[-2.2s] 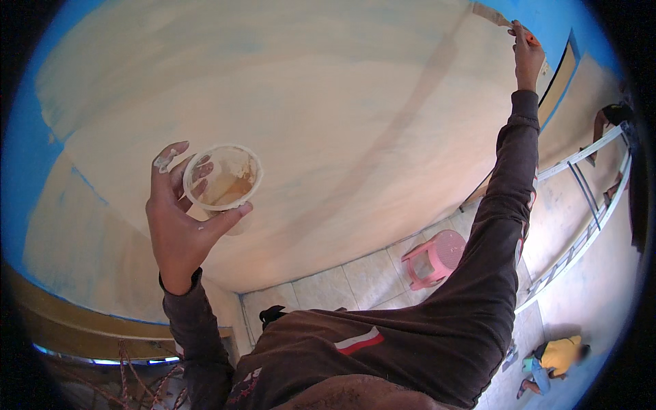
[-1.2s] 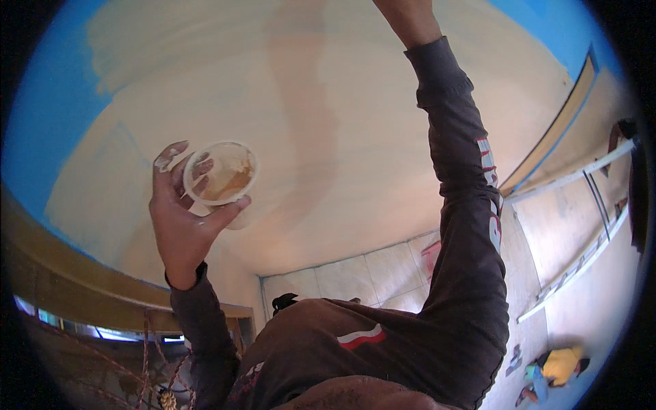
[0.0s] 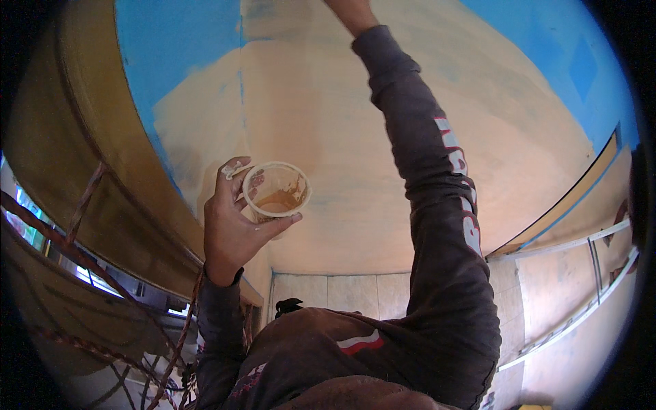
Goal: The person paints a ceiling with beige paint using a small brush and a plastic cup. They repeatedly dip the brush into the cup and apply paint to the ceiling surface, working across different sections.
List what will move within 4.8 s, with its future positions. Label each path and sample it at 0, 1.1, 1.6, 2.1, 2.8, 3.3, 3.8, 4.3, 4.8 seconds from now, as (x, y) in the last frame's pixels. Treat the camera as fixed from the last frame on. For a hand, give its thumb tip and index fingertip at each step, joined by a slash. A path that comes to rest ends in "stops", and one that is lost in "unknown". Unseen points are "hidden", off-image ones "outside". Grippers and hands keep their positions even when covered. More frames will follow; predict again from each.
clear plastic paint cup: (277, 191) (268, 205) (272, 205) (282, 203) (289, 209) (290, 211) (294, 216) (276, 201) (265, 201)
paintbrush with orange handle: hidden (512, 39) (526, 54) (552, 63) hidden hidden hidden hidden hidden
left hand: (290, 218)/(249, 160) (279, 231)/(246, 170) (286, 231)/(249, 166) (298, 234)/(259, 161) (302, 239)/(265, 167) (300, 241)/(265, 172) (304, 247)/(271, 175) (295, 229)/(253, 167) (284, 231)/(240, 172)
right hand: outside (498, 24)/(491, 31) (537, 52)/(531, 63) (563, 67)/(558, 72) (505, 23)/(506, 29) (553, 71)/(550, 72) (480, 14)/(483, 19) outside outside

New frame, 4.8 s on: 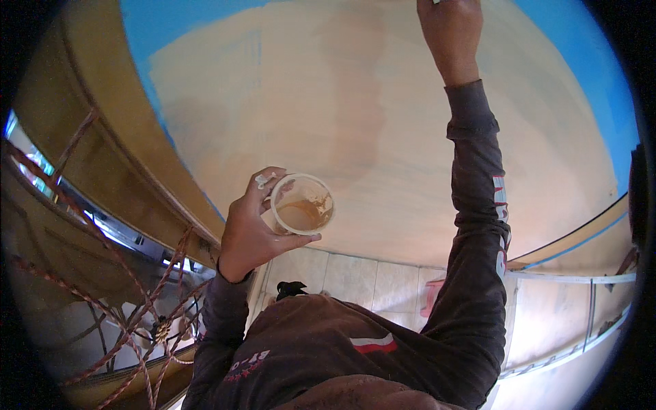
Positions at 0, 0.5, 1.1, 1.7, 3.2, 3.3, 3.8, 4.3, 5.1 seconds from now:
clear plastic paint cup: (302, 205) (294, 198) (286, 203) (282, 207) (282, 212) (281, 212) (275, 217) (283, 216) (278, 213)
paintbrush with orange handle: hidden hidden outside outside hidden outside outside outside (341, 10)
left hand: (315, 237)/(281, 171) (312, 232)/(273, 164) (304, 235)/(265, 170) (300, 237)/(260, 174) (296, 243)/(262, 182) (295, 243)/(260, 183) (295, 245)/(262, 187) (295, 247)/(269, 185) (291, 242)/(263, 182)
right hand: outside outside outside outside outside outside outside outside (345, 10)/(347, 7)

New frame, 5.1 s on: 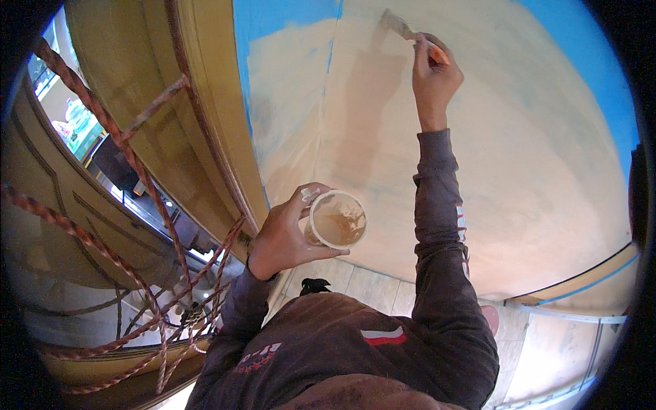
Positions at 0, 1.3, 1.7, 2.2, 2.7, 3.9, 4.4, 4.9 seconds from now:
paintbrush with orange handle: (414, 37) (397, 37) (474, 72) (531, 115) (550, 146) (559, 151) (556, 175) (465, 108)
left hand: (345, 251)/(327, 188) (348, 255)/(331, 191) (348, 254)/(335, 189) (348, 257)/(342, 192) (344, 254)/(339, 197) (333, 252)/(334, 198) stops
right hand: (418, 38)/(419, 35) (409, 39)/(407, 38) (482, 77)/(481, 74) (542, 125)/(538, 118) (545, 146)/(551, 143) (568, 162)/(562, 156) (553, 176)/(559, 174) (469, 116)/(473, 110)

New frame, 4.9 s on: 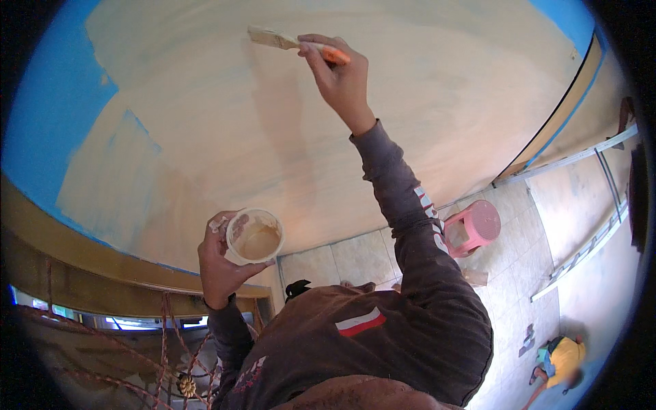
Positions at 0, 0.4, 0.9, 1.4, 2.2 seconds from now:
paintbrush with orange handle: (297, 45) (394, 24) (356, 26) (407, 28) (410, 41)
right hand: (305, 49)/(307, 40) (409, 27)/(402, 28) (379, 26)/(369, 27) (420, 29)/(412, 31) (405, 46)/(413, 37)

